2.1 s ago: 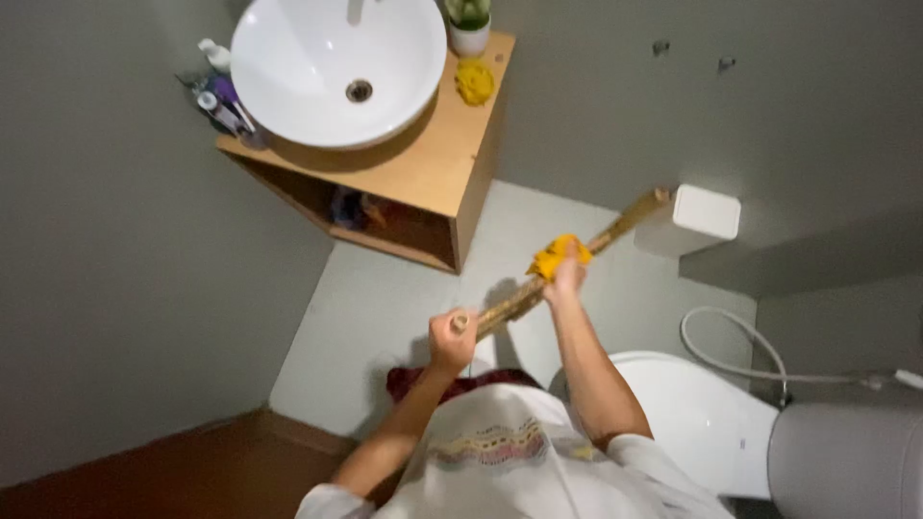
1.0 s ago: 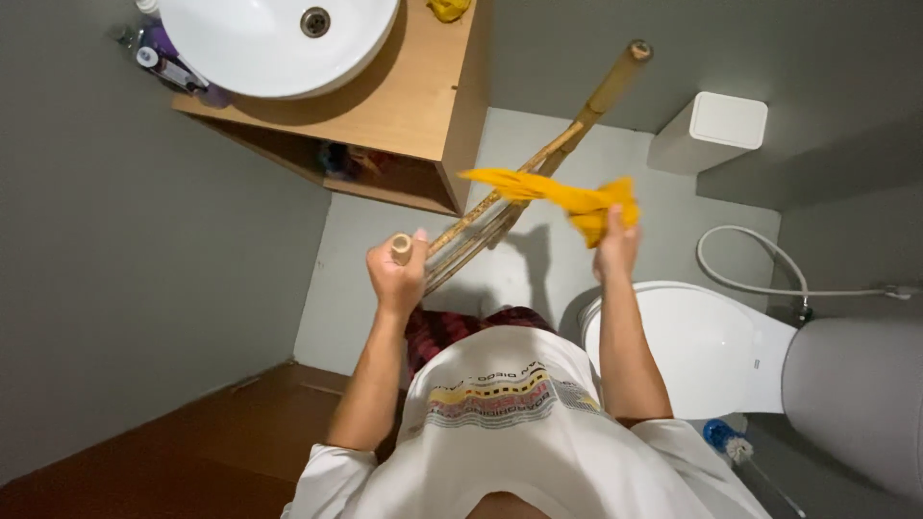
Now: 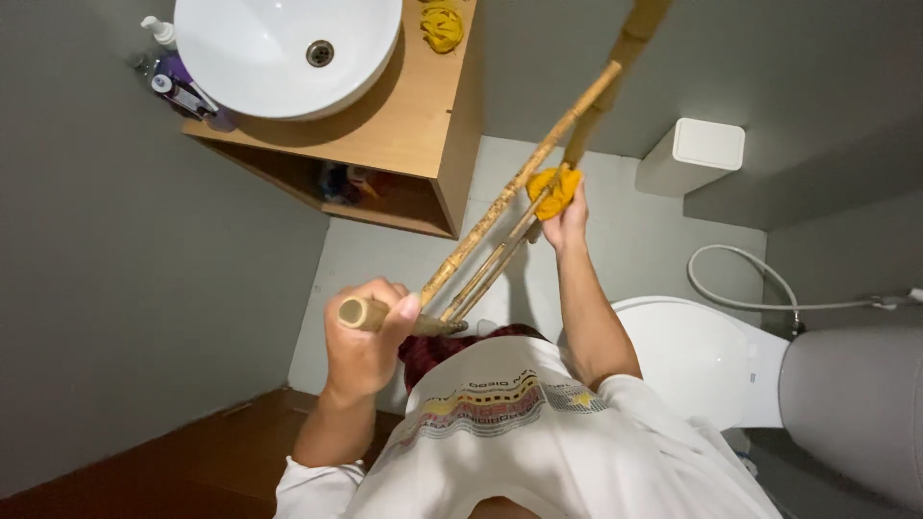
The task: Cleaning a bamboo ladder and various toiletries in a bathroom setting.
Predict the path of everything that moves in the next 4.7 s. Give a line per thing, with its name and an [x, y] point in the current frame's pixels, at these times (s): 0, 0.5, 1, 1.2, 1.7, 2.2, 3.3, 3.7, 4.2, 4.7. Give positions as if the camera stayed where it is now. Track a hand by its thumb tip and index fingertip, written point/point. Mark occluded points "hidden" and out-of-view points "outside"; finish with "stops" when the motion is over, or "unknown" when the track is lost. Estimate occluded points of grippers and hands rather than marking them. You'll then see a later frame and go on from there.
bamboo ladder: [505, 242] [500, 256] [507, 238] [506, 238] [488, 225] [508, 226] [478, 163] [505, 153] [505, 162] [451, 197]
yellow cleaning cloth: [552, 190] [549, 189] [560, 165] [562, 165] [510, 190] [560, 135] [456, 238] [465, 233] [467, 240] [482, 249]
left hand: [411, 299]/[395, 330] [349, 302]/[349, 326] [437, 325]/[431, 328] [428, 313]/[421, 333] [433, 286]/[424, 292] [426, 302]/[415, 333] [421, 262]/[424, 259] [332, 271]/[394, 226] [317, 243]/[326, 189] [392, 191]/[393, 227]
right hand: [585, 177]/[561, 166] [577, 169]/[560, 168] [589, 143]/[577, 144] [580, 133]/[569, 140] [515, 175]/[508, 179] [583, 106]/[573, 114] [441, 246]/[443, 235] [443, 241]/[450, 236] [447, 248]/[454, 240] [465, 258]/[476, 255]

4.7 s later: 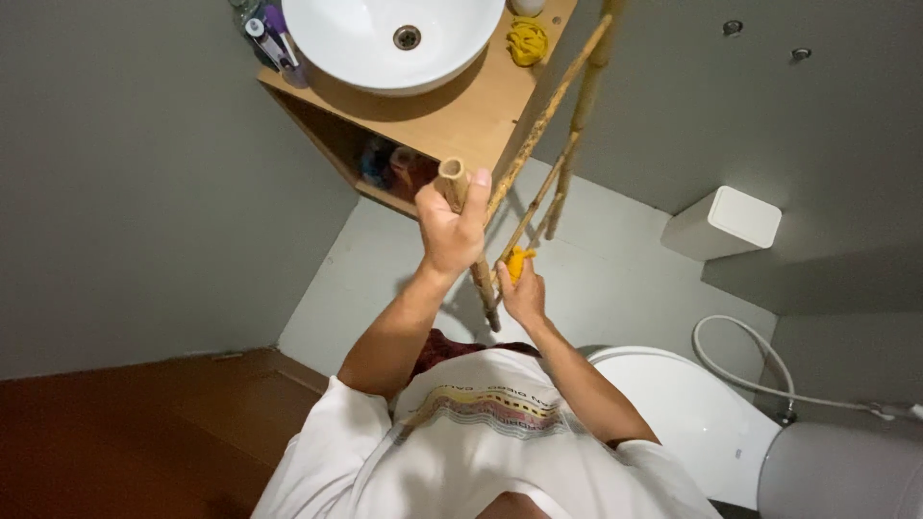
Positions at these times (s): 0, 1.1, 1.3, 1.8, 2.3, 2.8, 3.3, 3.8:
bamboo ladder: [537, 195] [584, 209] [582, 207] [593, 213] [581, 202] [560, 201] [545, 205] [548, 207]
yellow cleaning cloth: [518, 261] [530, 215] [530, 208] [588, 193] [559, 203] [548, 236] [537, 246] [526, 231]
left hand: [483, 176]/[473, 210] [493, 234]/[513, 242] [495, 222]/[519, 231] [530, 266]/[510, 229] [526, 272]/[516, 258] [563, 199]/[556, 191] [558, 163]/[539, 186] [549, 158]/[540, 182]
right hand: [501, 265]/[510, 265] [528, 236]/[534, 205] [513, 226]/[520, 204] [587, 192]/[587, 183] [549, 198]/[554, 192] [510, 238]/[546, 210] [574, 243]/[542, 225] [494, 235]/[516, 219]

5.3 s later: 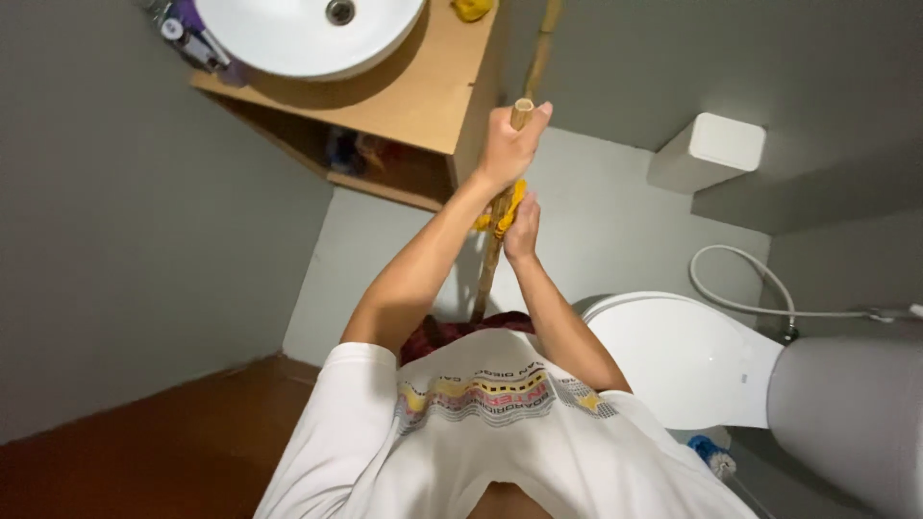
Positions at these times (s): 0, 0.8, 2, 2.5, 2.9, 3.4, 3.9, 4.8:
bamboo ladder: [513, 166] [554, 132] [576, 182] [538, 237] [546, 232] [535, 242] [504, 233] [514, 241]
yellow cleaning cloth: [506, 206] [535, 181] [545, 193] [518, 206] [529, 213] [522, 239] [497, 220] [487, 225]
left hand: [546, 110]/[526, 143] [682, 10]/[593, 84] [854, 65]/[729, 102] [805, 7]/[744, 16] [784, 37]/[705, 46] [783, 35]/[671, 71] [737, 33]/[630, 68] [728, 57]/[639, 100]
right hand: [530, 193]/[501, 193] [502, 210]/[516, 168] [520, 198]/[546, 162] [516, 214]/[528, 157] [622, 161]/[523, 133] [595, 177]/[527, 146] [533, 197]/[513, 168] [501, 263]/[522, 177]

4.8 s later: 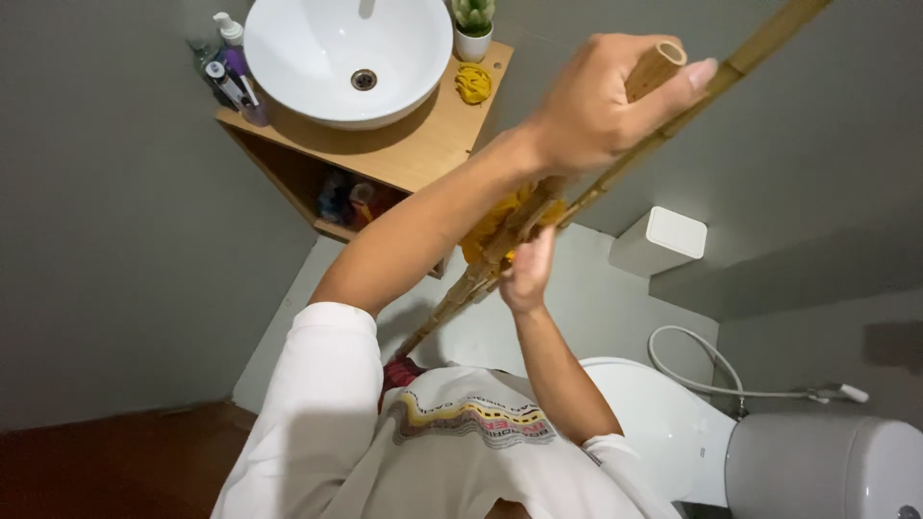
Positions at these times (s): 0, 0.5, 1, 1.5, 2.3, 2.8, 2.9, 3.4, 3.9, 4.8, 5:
bamboo ladder: [545, 209] [555, 200] [554, 202] [554, 203] [531, 197] [544, 225] [553, 232] [554, 237] [551, 257] [531, 202] [545, 197]
yellow cleaning cloth: [505, 226] [574, 224] [539, 232] [550, 238] [463, 276] [457, 286] [453, 288] [568, 299] [606, 266] [500, 265] [523, 250]
left hand: [703, 73]/[644, 108] [694, 69]/[625, 95] [713, 85]/[648, 112] [716, 95]/[659, 124] [665, 43]/[651, 56] [537, 186]/[509, 208] [524, 181]/[498, 211] [502, 244]/[481, 276] [494, 293]/[473, 313] [511, 221]/[492, 250] [533, 227]/[515, 237]
right hand: [516, 257]/[536, 193] [584, 234]/[600, 206] [512, 238]/[533, 199] [519, 240]/[516, 206] [456, 272]/[463, 254] [443, 280]/[453, 259] [443, 285]/[454, 259] [615, 299]/[595, 284] [649, 274]/[616, 245] [487, 259]/[486, 244] [498, 242]/[494, 231]

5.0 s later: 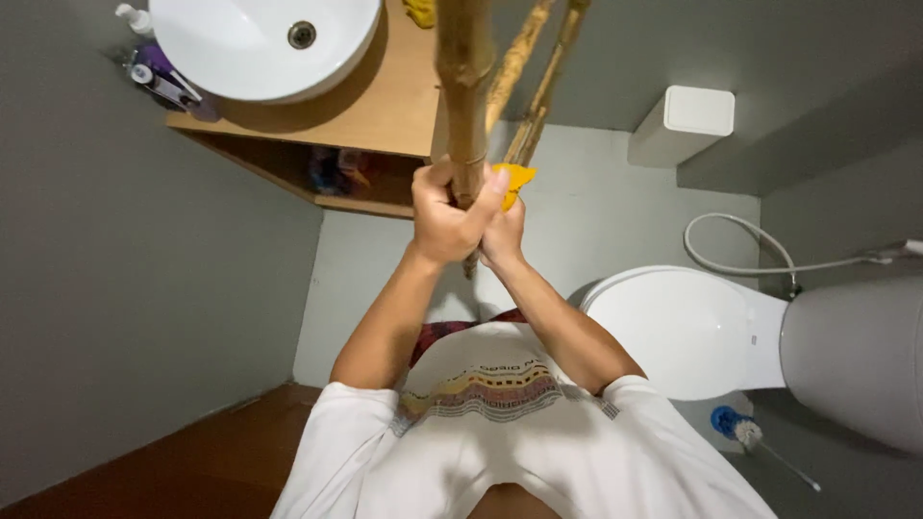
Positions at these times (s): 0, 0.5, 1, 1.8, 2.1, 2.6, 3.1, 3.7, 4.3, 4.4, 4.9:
bamboo ladder: [505, 130] [524, 125] [495, 110] [532, 125] [520, 118] [480, 88] [473, 73] [522, 118] [543, 135] [552, 133] [574, 150]
yellow cleaning cloth: [511, 182] [534, 193] [606, 195] [491, 244] [464, 245] [457, 257] [460, 254] [615, 143] [577, 143] [592, 148] [523, 155]
left hand: [497, 172]/[482, 187] [482, 137]/[471, 160] [462, 123]/[448, 153] [512, 143]/[491, 172] [524, 139]/[507, 161] [470, 100]/[461, 134] [424, 149]/[413, 174] [437, 260]/[412, 277] [445, 268]/[414, 286] [447, 267]/[415, 285] [458, 259]/[429, 275]
right hand: [480, 180]/[475, 167] [534, 183]/[523, 170] [646, 180]/[618, 162] [485, 226]/[471, 205] [452, 231]/[453, 209] [457, 253]/[463, 229] [456, 259]/[469, 234] [656, 135]/[619, 116] [586, 121]/[574, 128] [590, 132]/[581, 132] [579, 162]/[583, 147]

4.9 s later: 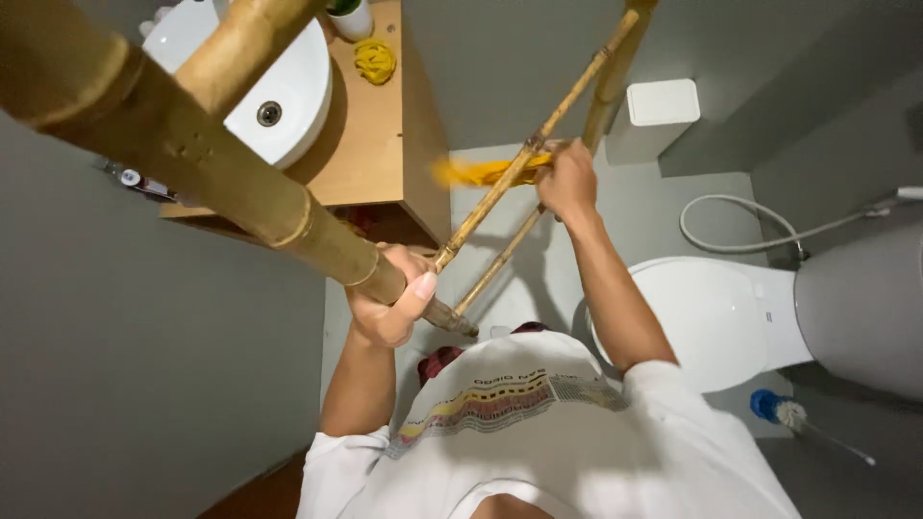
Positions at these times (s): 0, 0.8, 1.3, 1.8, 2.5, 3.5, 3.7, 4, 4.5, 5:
bamboo ladder: [519, 159] [511, 162] [504, 156] [501, 153] [461, 100] [405, 143] [385, 137] [359, 136] [352, 134] [361, 138]
yellow cleaning cloth: [498, 170] [530, 166] [545, 141] [492, 212] [475, 259] [467, 227] [458, 263] [455, 266] [452, 275] [465, 274]
left hand: [432, 278]/[407, 297] [449, 296]/[420, 316] [437, 290]/[422, 308] [458, 235]/[439, 260] [426, 201]/[417, 210] [432, 237]/[426, 253] [419, 225]/[415, 248] [413, 221]/[410, 245] [404, 216]/[400, 242] [406, 214]/[401, 237]
right hand: [552, 168]/[553, 153] [540, 136]/[532, 148] [557, 119]/[548, 123] [495, 199]/[493, 193] [472, 248]/[471, 241] [453, 280]/[452, 247] [473, 290]/[474, 278] [458, 292]/[463, 243] [446, 309]/[431, 269] [472, 261]/[450, 253]

